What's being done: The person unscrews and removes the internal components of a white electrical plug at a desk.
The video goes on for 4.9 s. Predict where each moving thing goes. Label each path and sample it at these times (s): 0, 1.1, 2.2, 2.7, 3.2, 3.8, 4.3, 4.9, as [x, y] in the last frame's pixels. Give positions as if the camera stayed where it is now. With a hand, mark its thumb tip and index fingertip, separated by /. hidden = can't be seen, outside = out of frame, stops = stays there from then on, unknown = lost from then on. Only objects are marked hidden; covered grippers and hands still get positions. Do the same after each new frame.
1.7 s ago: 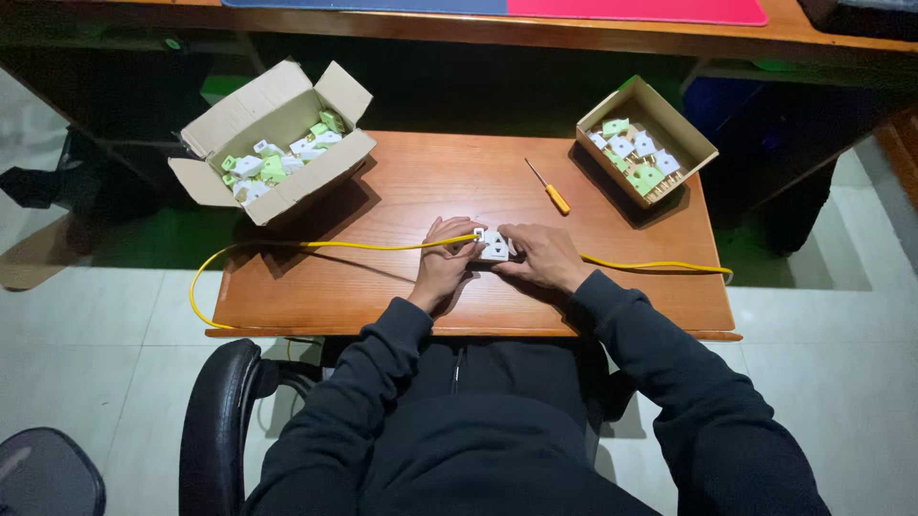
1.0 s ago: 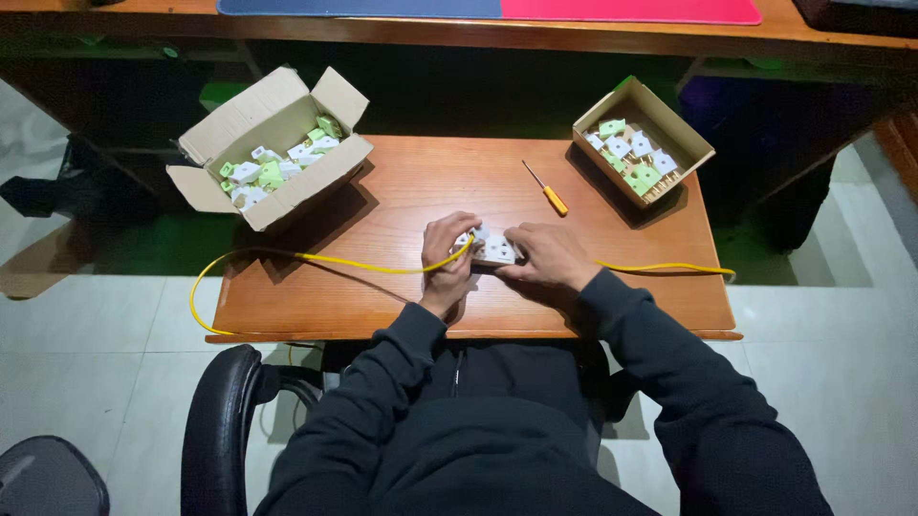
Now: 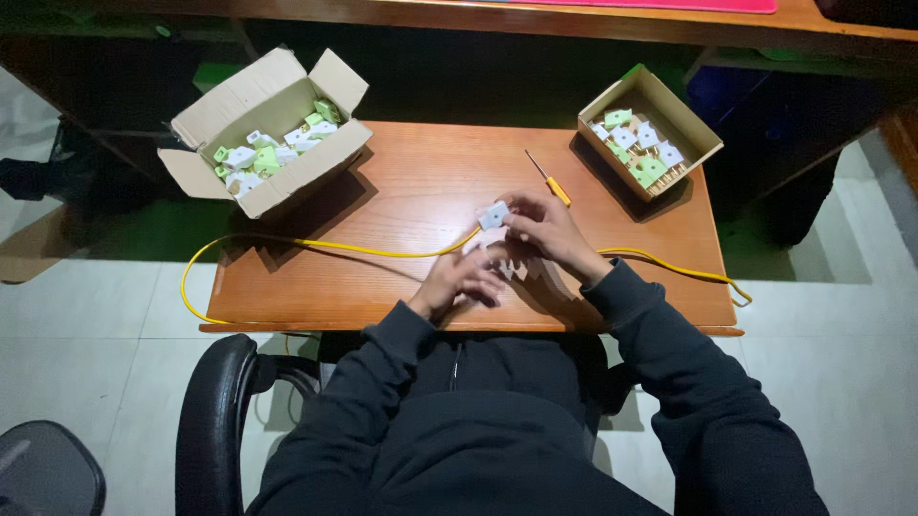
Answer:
yellow-handled screwdriver: [551, 181] [553, 171] [485, 196] [486, 204] stops
white plug cover: [493, 216] [467, 208] [460, 194] [462, 201] stops
white plug base shell: [493, 218] [467, 210] [460, 195] [462, 202] stops
yellow electrical cable: [344, 248] [334, 250] [332, 233] stops
left hand: [484, 259]/[487, 224] [472, 218]/[469, 213] [463, 203]/[460, 199] [466, 213]/[462, 208] stops
right hand: [503, 218]/[495, 199] [558, 185]/[565, 177] [487, 200]/[492, 197] [490, 207]/[496, 207] [491, 221]/[503, 210] [486, 215]/[492, 200] [495, 209]/[503, 196] [497, 206]/[489, 189]

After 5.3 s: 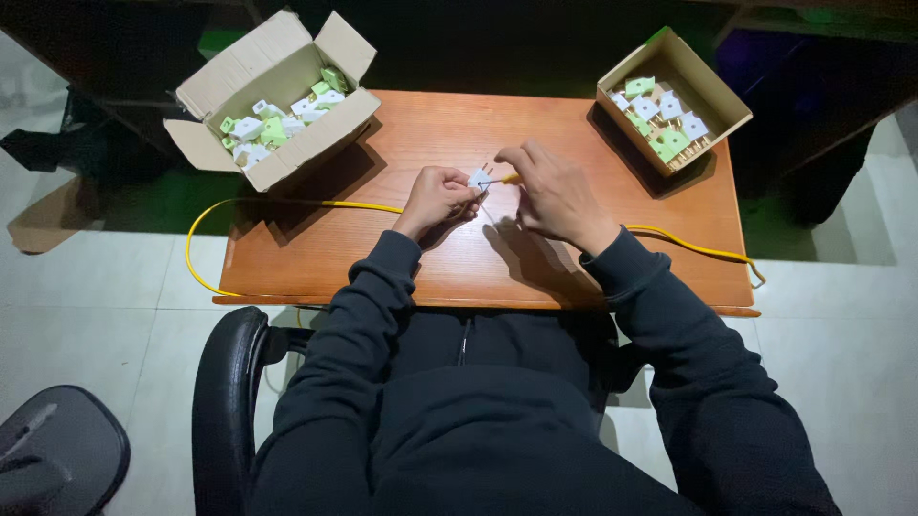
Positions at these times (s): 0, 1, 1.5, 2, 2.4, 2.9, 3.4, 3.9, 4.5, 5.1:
yellow-handled screwdriver: [506, 179] [493, 183] [492, 185] [491, 183] [495, 184] [555, 143] [540, 157] [524, 158] stops
right hand: [522, 190]/[503, 158] [502, 191]/[500, 162] [511, 197]/[494, 159] [508, 187]/[498, 163] [516, 182]/[497, 166] [559, 144]/[550, 134] [549, 170]/[544, 156] [503, 193]/[489, 173] [483, 178]/[488, 180] [508, 196]/[507, 195]

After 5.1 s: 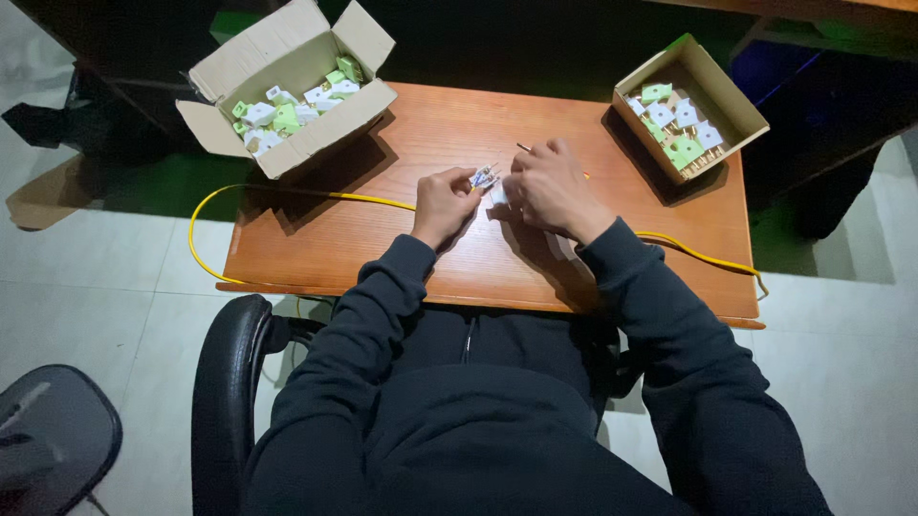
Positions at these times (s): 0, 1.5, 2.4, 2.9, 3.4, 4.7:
yellow-handled screwdriver: [531, 151] hidden [547, 144] [536, 167] [511, 171] [532, 180]
left hand: [481, 192]/[478, 170] [473, 180]/[474, 161] [467, 159]/[470, 156] [486, 191]/[490, 171] [475, 171]/[481, 163] [477, 177]/[475, 173]
right hand: [519, 196]/[518, 195] [511, 179]/[509, 175] [556, 148]/[559, 139] [549, 167]/[551, 161] [530, 177]/[530, 171] [522, 179]/[519, 175]

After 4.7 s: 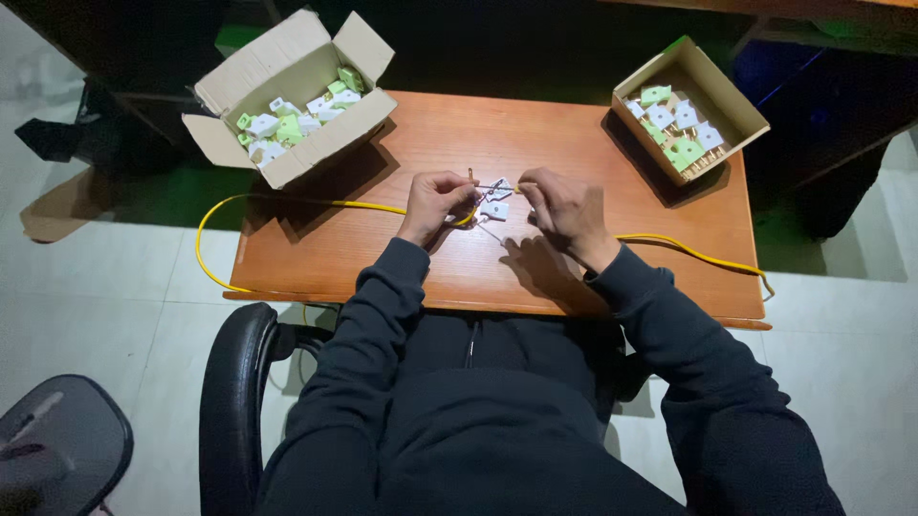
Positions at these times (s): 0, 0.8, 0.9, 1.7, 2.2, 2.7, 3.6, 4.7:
brass plug pin: hidden [479, 239] [475, 236] [478, 236] [483, 235] [484, 233] [487, 229] [500, 218]
right hand: [521, 185]/[519, 181] [513, 197]/[510, 192] [514, 200]/[505, 187] [511, 200]/[513, 196] [519, 192]/[507, 191] [511, 192]/[512, 194] [504, 198]/[497, 189] [520, 185]/[518, 183]

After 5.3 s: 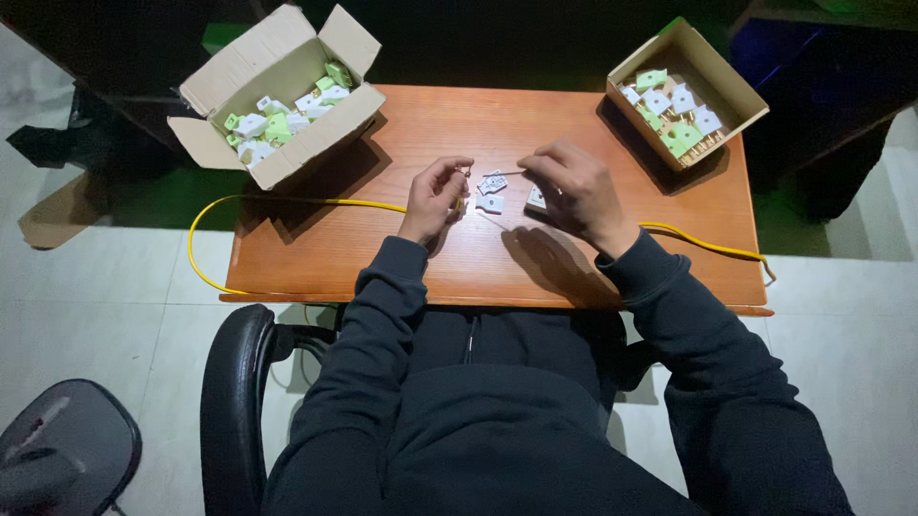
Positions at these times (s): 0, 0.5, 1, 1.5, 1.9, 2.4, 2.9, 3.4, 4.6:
yellow-handled screwdriver: [522, 172] [508, 178] [505, 182] [508, 181] [505, 183] [509, 183] [510, 178] [509, 185] [522, 168]
right hand: [525, 168]/[524, 170] [512, 182]/[509, 183] [508, 186]/[505, 191] [519, 173]/[509, 156] [506, 185]/[503, 179] [512, 179]/[508, 180] [511, 189]/[508, 179] [510, 182]/[507, 181] [524, 173]/[520, 168]

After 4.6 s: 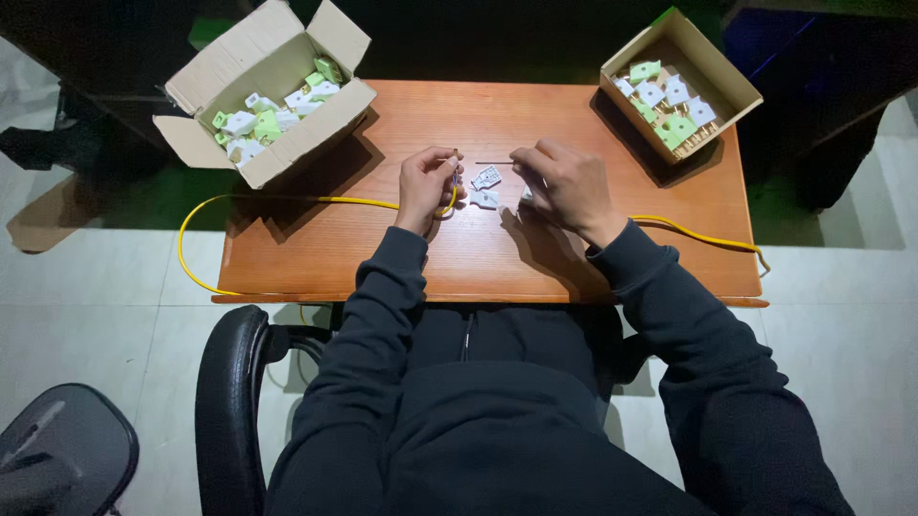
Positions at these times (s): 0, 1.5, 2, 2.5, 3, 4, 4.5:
yellow-handled screwdriver: [515, 163] [552, 150] [552, 150] [552, 150] [552, 150] [556, 151] [523, 149]
left hand: [456, 159]/[463, 156] [471, 188]/[462, 150] [467, 186]/[464, 155] [469, 195]/[459, 149] [447, 201]/[450, 185] [462, 170]/[456, 165] [459, 173]/[460, 163]
right hand: [518, 168]/[514, 163] [536, 163]/[530, 152] [479, 197]/[482, 197] [481, 204]/[489, 200] [515, 181]/[512, 173] [576, 159]/[575, 144] [539, 143]/[533, 140]

